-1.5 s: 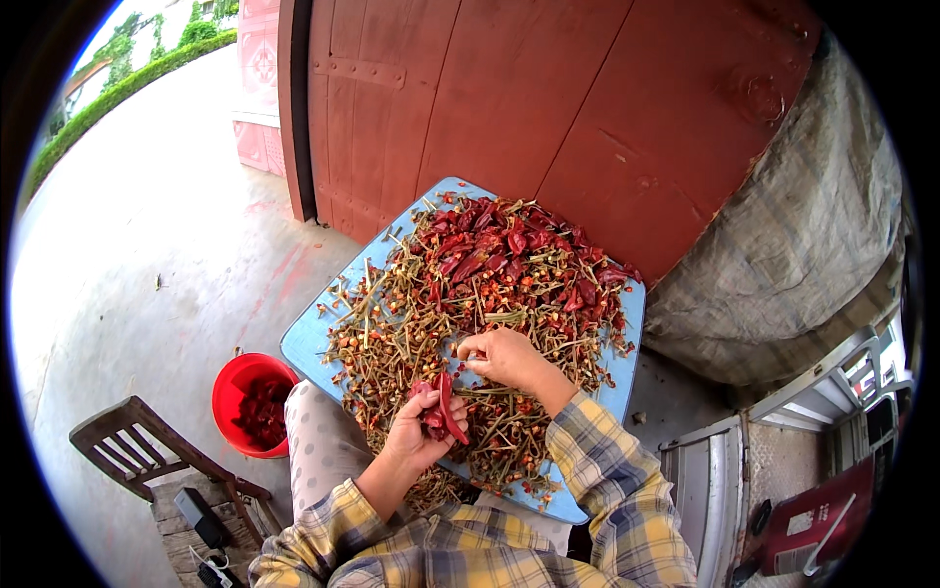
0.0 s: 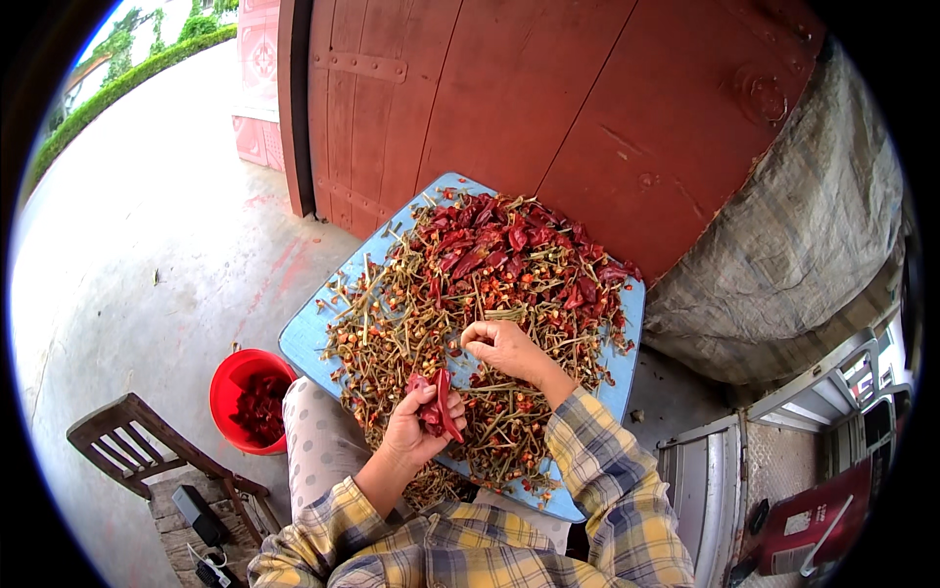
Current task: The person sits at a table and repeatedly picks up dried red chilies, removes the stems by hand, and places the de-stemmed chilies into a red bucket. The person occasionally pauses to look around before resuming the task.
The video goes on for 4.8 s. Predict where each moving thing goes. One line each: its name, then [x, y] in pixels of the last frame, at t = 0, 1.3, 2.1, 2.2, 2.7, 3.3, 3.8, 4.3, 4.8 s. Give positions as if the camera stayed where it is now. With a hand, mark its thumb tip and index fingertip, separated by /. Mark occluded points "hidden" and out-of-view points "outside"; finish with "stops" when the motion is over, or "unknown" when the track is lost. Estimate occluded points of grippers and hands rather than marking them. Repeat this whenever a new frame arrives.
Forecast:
bunch of dried red chilies: [438, 407] [442, 405] [272, 374] [251, 382] [232, 390] hidden hidden hidden hidden
left hand: [427, 389]/[440, 389] [434, 390]/[446, 391] [259, 365]/[267, 367] [235, 368]/[242, 371] [217, 377]/[216, 380] [218, 364]/[219, 362] [422, 386]/[434, 381] [453, 397]/[463, 387] [446, 381]/[460, 375]
right hand: [469, 349]/[466, 352] [496, 332]/[492, 321] [498, 335]/[498, 330] [497, 332]/[498, 329] [501, 340]/[504, 335] [488, 342]/[491, 333] [488, 338]/[492, 334] [499, 323]/[502, 330] [505, 327]/[506, 335]

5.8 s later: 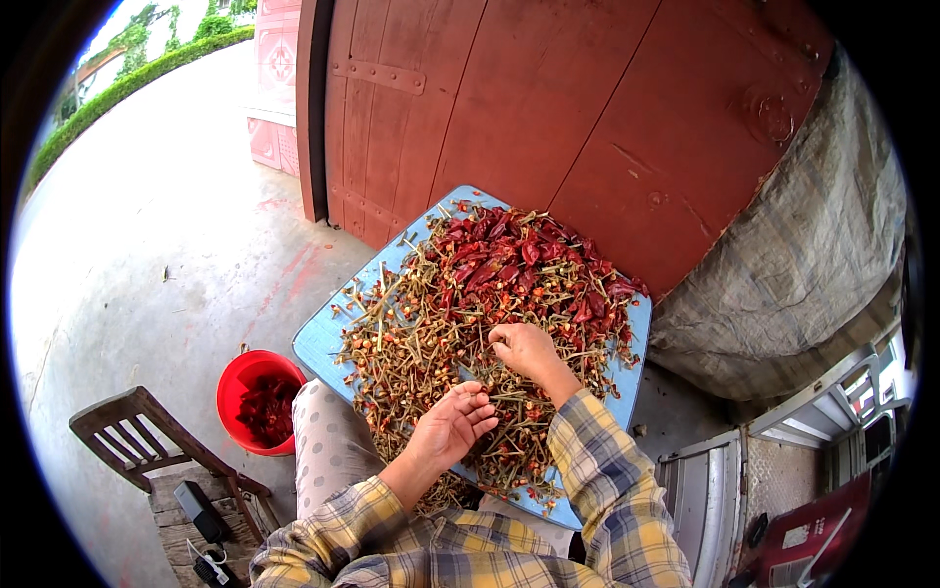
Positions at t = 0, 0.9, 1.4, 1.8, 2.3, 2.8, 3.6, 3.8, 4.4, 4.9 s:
small red chili piece: hidden hidden hidden [511, 358] [472, 413] [449, 426] [458, 428] [460, 431] [464, 435] [459, 426]
long dried red chili: hidden hidden hidden hidden hidden hidden hidden hidden [629, 295] [500, 352]
left hand: [460, 392]/[473, 387] [467, 398]/[475, 390] [456, 386]/[473, 383] [462, 380]/[484, 380] [469, 381]/[482, 390] [458, 386]/[457, 395] [468, 400]/[472, 402] [471, 401]/[475, 404] [474, 406]/[477, 409] [464, 395]/[471, 399]
right hand: [496, 349]/[493, 344] [496, 343]/[498, 342] [509, 321]/[511, 331] [510, 339]/[509, 345] [518, 346]/[517, 336] [620, 299]/[622, 282] [608, 299]/[606, 289] [625, 296]/[622, 280] [620, 295]/[628, 289] [510, 371]/[510, 337]

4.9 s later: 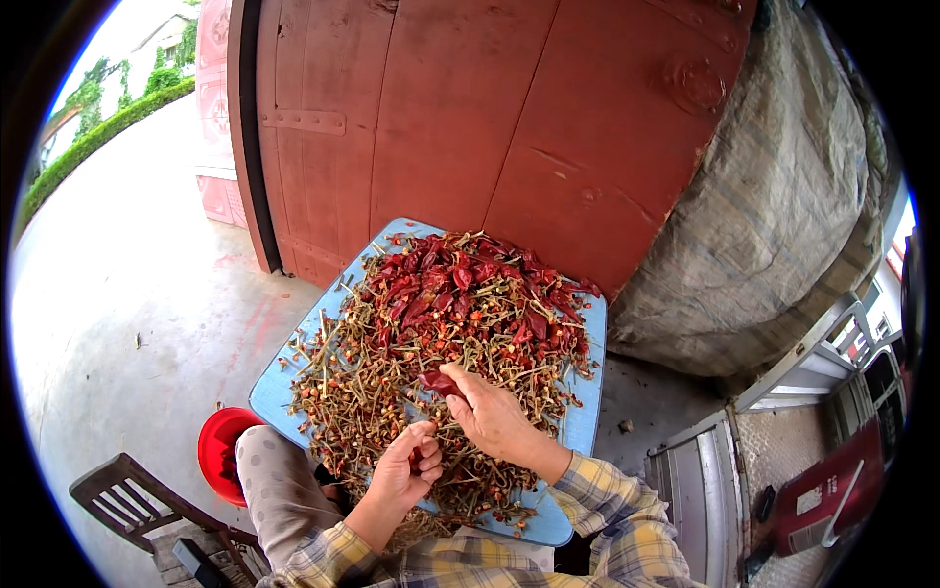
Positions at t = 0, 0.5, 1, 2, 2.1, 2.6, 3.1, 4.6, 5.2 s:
long dried red chili: [439, 384] [397, 425] [394, 443] [376, 447] [384, 449] [383, 450] [386, 450] [371, 430] [363, 426]
left hand: [416, 429]/[424, 432] [396, 421]/[403, 422] [389, 432]/[400, 423] [375, 425]/[385, 430] [382, 426]/[393, 432] [380, 427]/[393, 435] [385, 429]/[395, 434] [370, 416]/[386, 417] [359, 408]/[377, 410]
right hand: [451, 401]/[447, 367] [410, 450]/[407, 409] [479, 370]/[463, 348] [521, 376]/[522, 357] [520, 386]/[518, 361] [468, 391]/[462, 373] [509, 372]/[505, 369] [396, 433]/[402, 422] [644, 438]/[657, 427]

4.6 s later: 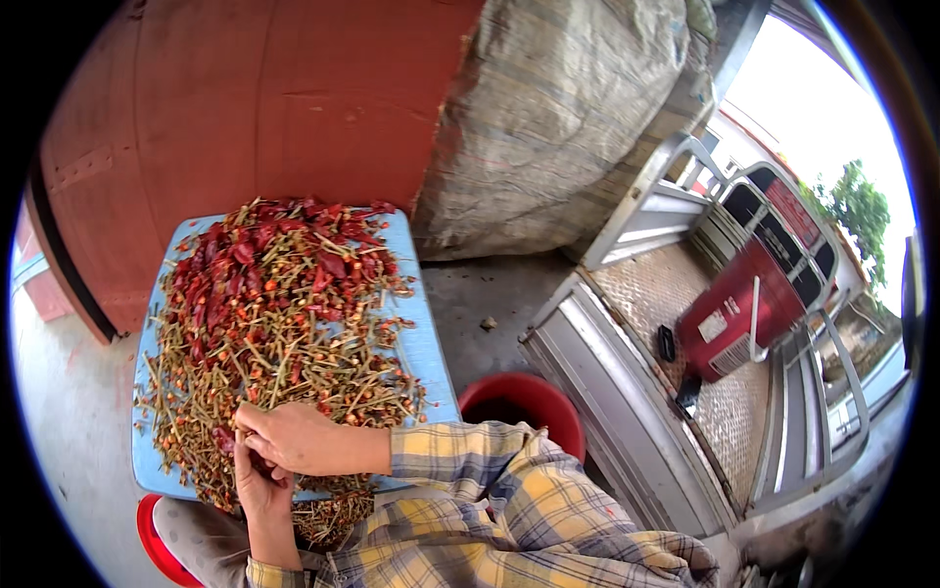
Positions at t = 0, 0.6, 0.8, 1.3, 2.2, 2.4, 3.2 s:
small black oblong case: [665, 344] [665, 344] [665, 344] [666, 345] [721, 436] stops
left hand: [231, 436]/[244, 428] [222, 433]/[237, 425] [218, 437]/[231, 429] [186, 440]/[198, 437] [181, 433]/[192, 433] [185, 436]/[195, 436] [178, 425]/[187, 425]
right hand: [251, 441]/[251, 427] [496, 335]/[505, 318] [630, 343]/[644, 331] [654, 357]/[665, 350] [719, 442]/[727, 445] [668, 419]/[680, 409] [588, 382]/[599, 361]

